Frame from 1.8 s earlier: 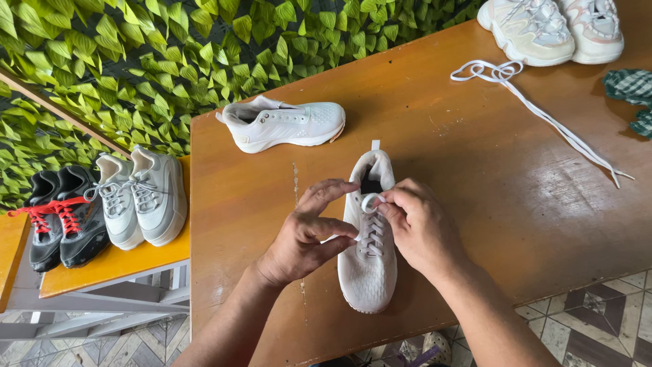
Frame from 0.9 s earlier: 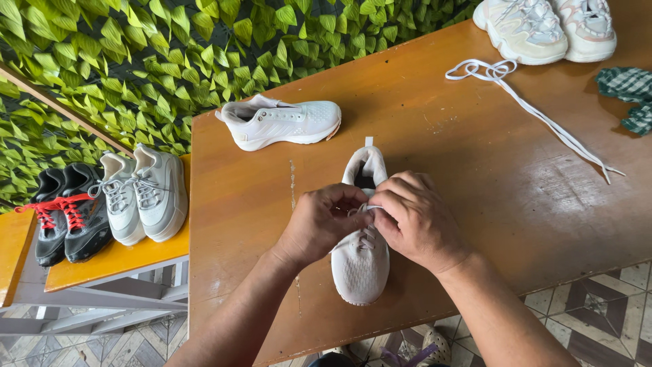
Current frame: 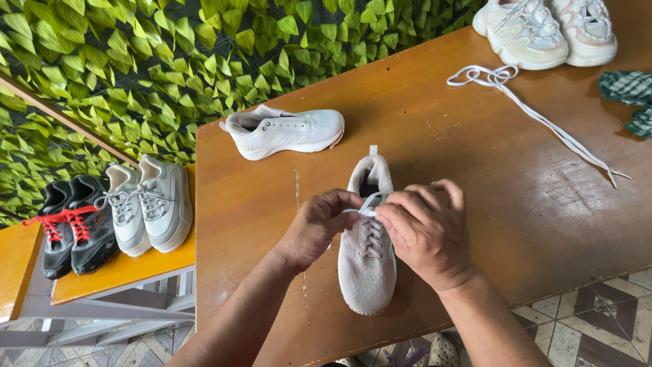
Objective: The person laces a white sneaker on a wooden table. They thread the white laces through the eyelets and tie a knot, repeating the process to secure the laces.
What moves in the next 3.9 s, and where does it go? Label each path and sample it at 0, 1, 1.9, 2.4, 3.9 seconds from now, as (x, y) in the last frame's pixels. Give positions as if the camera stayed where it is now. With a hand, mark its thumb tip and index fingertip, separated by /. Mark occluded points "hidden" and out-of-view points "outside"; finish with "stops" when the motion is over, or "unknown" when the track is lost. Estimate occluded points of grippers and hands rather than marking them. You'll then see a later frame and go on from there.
white knit sneaker: (368, 236) (368, 236) (364, 230) (352, 222) (221, 172)
white shoelace: (368, 216) (373, 221) (370, 215) (214, 161) (214, 161)
left hand: (357, 215)/(362, 206) (367, 208)/(371, 190) (358, 200)/(361, 187) (347, 255)/(324, 214) (257, 237)/(239, 208)
right hand: (379, 215)/(381, 211) (399, 216)/(389, 199) (374, 233)/(393, 186) (353, 251)/(379, 201) (315, 174)/(318, 135)

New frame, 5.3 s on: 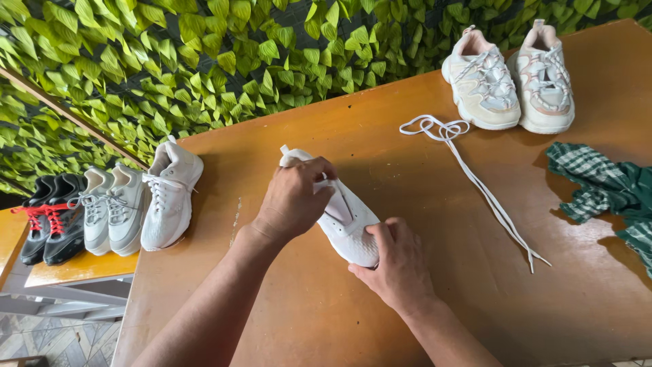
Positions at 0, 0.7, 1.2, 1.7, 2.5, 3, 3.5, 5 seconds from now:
white knit sneaker: (336, 212) (323, 208) (334, 199) (334, 199) (334, 199) (334, 199) (334, 199) (341, 211)
white shoelace: (461, 165) (461, 165) (461, 165) (469, 170) (447, 172) (435, 170) (420, 168) (416, 173)
left hand: (328, 189)/(330, 176) (312, 185)/(311, 160) (389, 246)/(396, 234) (457, 266)/(459, 259) (436, 264)/(437, 264) (375, 263)/(370, 257) (336, 236)/(336, 223) (326, 241)/(326, 227)
right hand: (352, 268)/(369, 228) (330, 270)/(355, 229) (522, 244)/(523, 221) (515, 257)/(523, 256) (435, 252)/(427, 255) (408, 250)/(408, 230) (353, 233)/(354, 230) (338, 230)/(338, 225)

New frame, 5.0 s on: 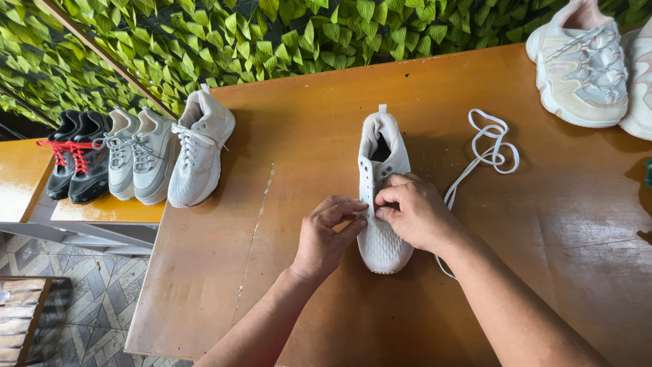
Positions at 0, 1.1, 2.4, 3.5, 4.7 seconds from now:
white shoelace: (479, 158) (441, 183) (403, 208) (265, 200) (270, 196)
left hand: (364, 224)/(365, 208) (353, 216)/(353, 205) (403, 243)/(408, 220) (364, 228)/(372, 215) (376, 212)/(377, 206)
right hand: (378, 212)/(378, 207) (378, 227)/(380, 215) (416, 248)/(422, 255) (375, 224)/(379, 204) (392, 209)/(395, 201)

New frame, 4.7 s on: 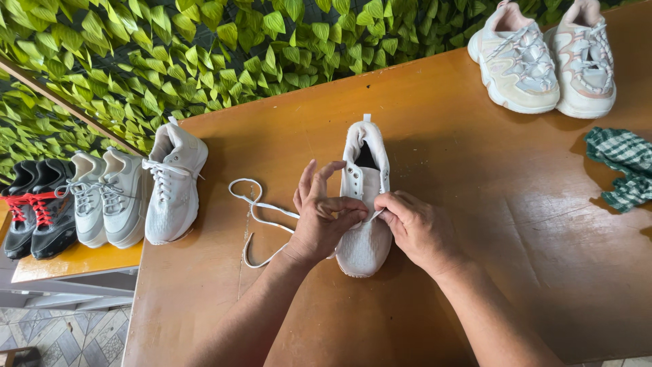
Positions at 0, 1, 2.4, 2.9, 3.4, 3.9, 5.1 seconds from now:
white shoelace: (263, 216) (260, 215) (260, 212) (259, 212) (260, 213) (259, 214) (320, 221)
left hand: (364, 218)/(364, 212) (357, 216)/(358, 207) (355, 222)/(359, 217) (358, 226)/(363, 216) (356, 228)/(361, 219) (361, 224)/(367, 216) (308, 221)/(314, 202)
right hand: (379, 212)/(382, 205) (360, 213)/(368, 205) (375, 214)/(376, 208) (374, 223)/(369, 212) (377, 220)/(378, 218) (377, 215)/(375, 212) (375, 226)/(388, 224)

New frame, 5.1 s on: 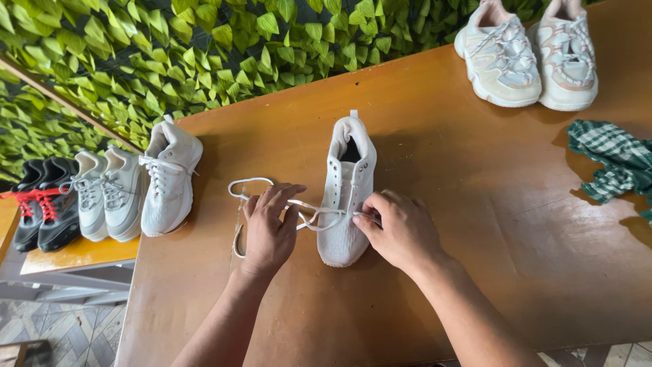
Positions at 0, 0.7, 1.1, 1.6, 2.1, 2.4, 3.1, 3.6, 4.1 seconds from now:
white knit sneaker: (346, 192) (358, 196) (358, 196) (358, 196) (358, 196) (358, 196) (358, 196) (358, 196) (354, 217)
white shoelace: (304, 212) (303, 213) (308, 239) (300, 253) (287, 247) (297, 237) (294, 242) (290, 246) (270, 268)
left hand: (293, 212)/(299, 194) (314, 259)/(315, 257) (292, 333)/(309, 333) outside/(275, 361) (272, 332)/(295, 325) (303, 326)/(322, 321) (296, 329)/(297, 316) (286, 325)/(294, 319) (198, 351)/(208, 346)
right hand: (356, 218)/(371, 216) (390, 237)/(388, 245) (339, 326)/(336, 330) (323, 314)/(317, 291) (316, 350)/(307, 345) (332, 341)/(328, 337) (321, 337)/(314, 332) (297, 333)/(294, 330) (281, 284)/(288, 282)

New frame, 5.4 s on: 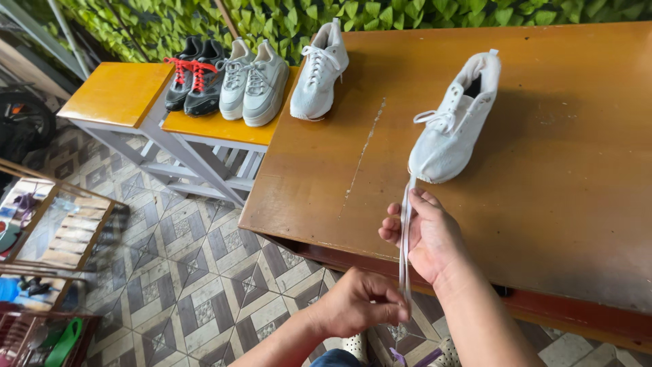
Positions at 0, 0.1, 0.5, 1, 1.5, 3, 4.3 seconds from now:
white knit sneaker: (455, 119) (447, 120) (448, 136) (445, 131) (449, 130) (474, 131) (474, 131)
white shoelace: (410, 194) (418, 193) (439, 200) (437, 187) (427, 220) (436, 219) (467, 173)
left hand: (403, 317)/(403, 313) (396, 337)/(396, 334) (389, 205)/(404, 180) (446, 193)/(448, 202) (434, 190)/(436, 205) (419, 196)/(410, 187) (468, 144)/(456, 148)
right hand: (412, 192)/(403, 194) (412, 201)/(406, 203) (429, 212)/(414, 222) (420, 255)/(419, 264) (453, 251)/(455, 261) (468, 175)/(460, 189) (494, 148)/(501, 145)

